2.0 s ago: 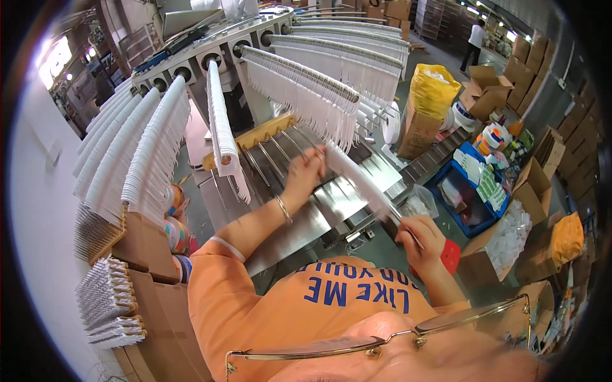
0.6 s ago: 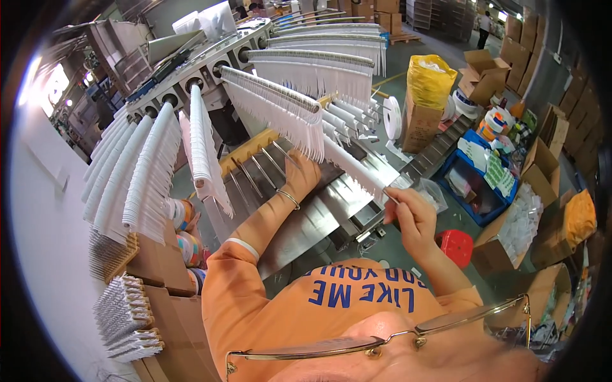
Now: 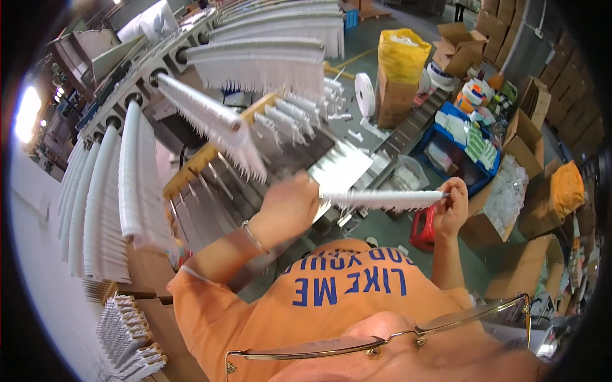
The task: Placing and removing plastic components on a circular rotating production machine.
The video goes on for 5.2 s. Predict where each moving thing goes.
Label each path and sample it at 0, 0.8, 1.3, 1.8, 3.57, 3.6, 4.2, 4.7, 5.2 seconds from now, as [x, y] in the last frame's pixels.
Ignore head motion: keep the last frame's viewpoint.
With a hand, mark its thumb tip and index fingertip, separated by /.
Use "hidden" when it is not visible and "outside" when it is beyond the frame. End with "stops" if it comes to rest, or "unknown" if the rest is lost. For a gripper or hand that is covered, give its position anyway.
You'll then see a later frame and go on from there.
thin metal transfer rod: [384, 197] [378, 45] [392, 56] [379, 33] [281, 9] [282, 8] [368, 29] [408, 127] [389, 177]
row of white plastic picks: [382, 201] [369, 46] [387, 69] [376, 44] [271, 20] [272, 19] [279, 35] stops
left hand: [316, 204]/[318, 192] [405, 80]/[406, 80] [345, 43]/[344, 45] [333, 27]/[331, 27] [527, 67]/[510, 68] [526, 66]/[512, 64] [381, 108]/[384, 93] [385, 134]/[382, 110] [334, 174]/[331, 155]
right hand: [456, 188]/[451, 180] [404, 89]/[404, 83] [431, 59]/[430, 57] [416, 31]/[410, 33] outside/[320, 5] outside/[321, 6] [419, 23]/[415, 32] [437, 119]/[428, 110] [399, 203]/[397, 193]

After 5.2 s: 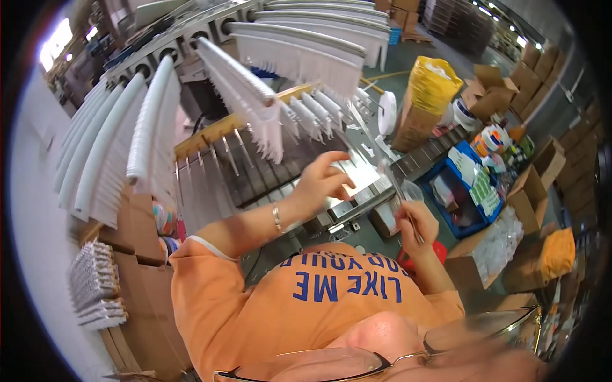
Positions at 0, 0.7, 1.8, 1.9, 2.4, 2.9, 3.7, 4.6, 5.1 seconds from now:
thin metal transfer rod: [396, 189] [356, 178] [360, 161] [365, 165] [381, 175] [356, 142] [405, 190] [413, 67] [431, 101]
row of white plastic picks: hidden [324, 151] [335, 145] [339, 147] [390, 188] [351, 139] [404, 192] [411, 65] [436, 104]
left hand: [343, 174]/[344, 155] [305, 146]/[314, 141] [300, 123]/[307, 116] [304, 126]/[310, 120] [332, 155]/[338, 132] [310, 133]/[304, 104] [352, 191]/[347, 191] [433, 106]/[430, 105] [444, 100]/[444, 96]
right hand: [399, 217]/[400, 207] [376, 204]/[371, 193] [386, 196]/[377, 188] [391, 201]/[383, 195] [437, 236]/[425, 231] [407, 186]/[394, 182] [462, 185]/[458, 182] [437, 105]/[435, 101] [454, 111]/[453, 110]

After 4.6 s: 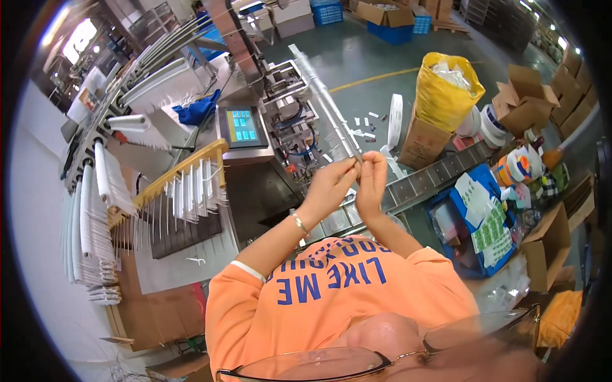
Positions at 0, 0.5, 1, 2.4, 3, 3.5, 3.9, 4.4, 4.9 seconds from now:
thin metal transfer rod: [327, 103] [352, 161] [358, 163] [358, 166] [365, 150] [369, 141] [369, 140] [376, 144] [369, 140]
row of white plastic picks: [323, 101] [351, 169] [356, 170] [356, 174] [364, 158] [366, 148] [366, 149] stops
left hand: [352, 170]/[355, 164] [367, 164]/[368, 157] [333, 138]/[332, 131] [321, 142]/[316, 139] [295, 136]/[305, 132] [300, 135]/[308, 128] [302, 135]/[302, 129] [310, 141]/[315, 130] [298, 137]/[300, 132]
right hand: [368, 163]/[366, 157] [398, 175]/[397, 172] [417, 177]/[416, 177] [430, 165]/[430, 165] [447, 155]/[447, 155] [448, 138]/[445, 134] [447, 136]/[444, 132] [450, 134]/[446, 130] [451, 130]/[447, 127]

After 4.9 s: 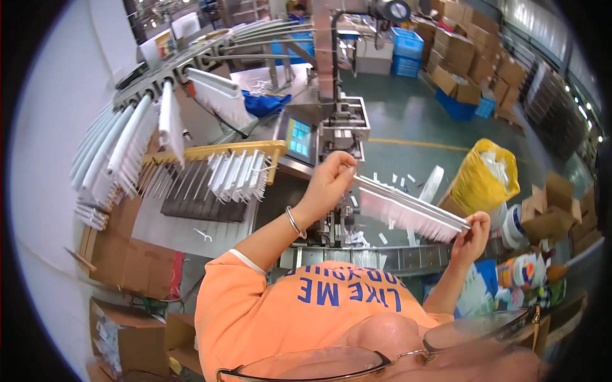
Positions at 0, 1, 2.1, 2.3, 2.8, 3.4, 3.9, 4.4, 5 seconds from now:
thin metal transfer rod: [411, 202] [301, 60] [279, 58] [313, 63] [338, 219] [249, 251] [205, 270] [221, 225] [185, 226]
row of white plastic picks: [407, 213] [289, 74] [249, 66] [245, 87] stops
left hand: [354, 175]/[358, 171] [296, 152]/[288, 115] [226, 258]/[227, 248] [222, 259]/[222, 253] [213, 229]/[218, 224] [240, 271]/[243, 264] [204, 271]/[206, 283] [214, 237]/[227, 248] [238, 160]/[242, 163]
right hand: [480, 218]/[478, 214] [362, 61]/[351, 59] [341, 53]/[327, 67] [379, 62]/[362, 73] [412, 227]/[397, 242] [325, 303]/[307, 290] [255, 291]/[257, 291] [214, 281]/[207, 276] [190, 281]/[181, 268]

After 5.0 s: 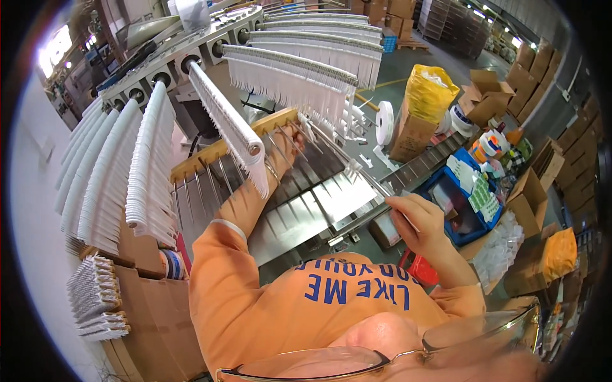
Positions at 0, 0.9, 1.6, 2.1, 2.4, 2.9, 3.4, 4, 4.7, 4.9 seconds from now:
thin metal transfer rod: [356, 167] [383, 177] [386, 174] [377, 168] [379, 176] [369, 145] [396, 183] [427, 168] [398, 87] [411, 99]
row of white plastic picks: hidden [368, 167] [372, 163] [368, 158] [374, 176] [365, 141] [402, 187] [426, 169] [401, 88] [422, 94]
left hand: [294, 124]/[300, 126] [300, 124]/[308, 122] [297, 119]/[308, 124] [302, 124]/[312, 127] [337, 162]/[344, 154] [320, 142]/[319, 133] [352, 179]/[363, 146] [386, 189]/[380, 202] [427, 118]/[423, 114] [399, 78]/[397, 72]
right hand: [398, 211]/[392, 200] [417, 222]/[417, 211] [418, 217]/[415, 207] [407, 204]/[404, 194] [405, 211]/[405, 203] [405, 187]/[400, 179] [456, 217]/[457, 214] [461, 137]/[456, 135] [435, 108]/[433, 106] [448, 105]/[448, 103]

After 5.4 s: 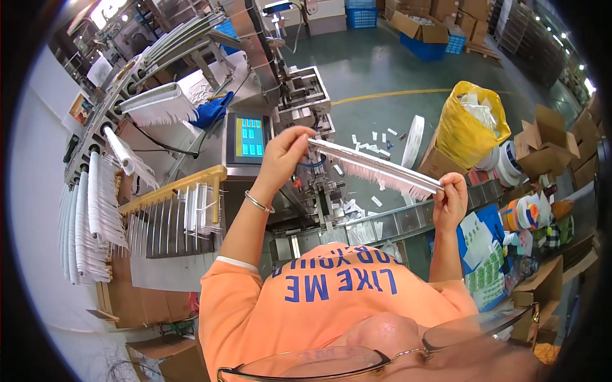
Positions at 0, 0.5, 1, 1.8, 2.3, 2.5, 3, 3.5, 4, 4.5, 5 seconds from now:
thin metal transfer rod: [376, 163] [359, 137] [271, 29] [183, 60] [184, 57] [196, 52] [236, 162] [299, 281] [229, 288] [195, 303] [193, 303]
row of white plastic picks: [375, 172] [357, 148] [268, 42] [179, 74] [173, 71] [179, 68] [182, 87] stops
left hand: [305, 138]/[311, 134] [288, 121]/[291, 118] [200, 53]/[194, 38] [241, 261]/[242, 257] [212, 257]/[214, 255] [213, 256]/[214, 254] [229, 261]/[230, 257] [274, 285]/[292, 272] [227, 292]/[241, 270] [213, 192]/[216, 198] [214, 248]/[222, 235]
right hand: [448, 183]/[447, 181] [433, 136]/[426, 137] [363, 20]/[350, 21] [246, 16]/[237, 33] [243, 20]/[239, 40] [257, 17]/[250, 36] [431, 69]/[418, 83] [353, 278]/[335, 276] [230, 320]/[224, 318] [217, 347]/[206, 340] [211, 340]/[201, 332]

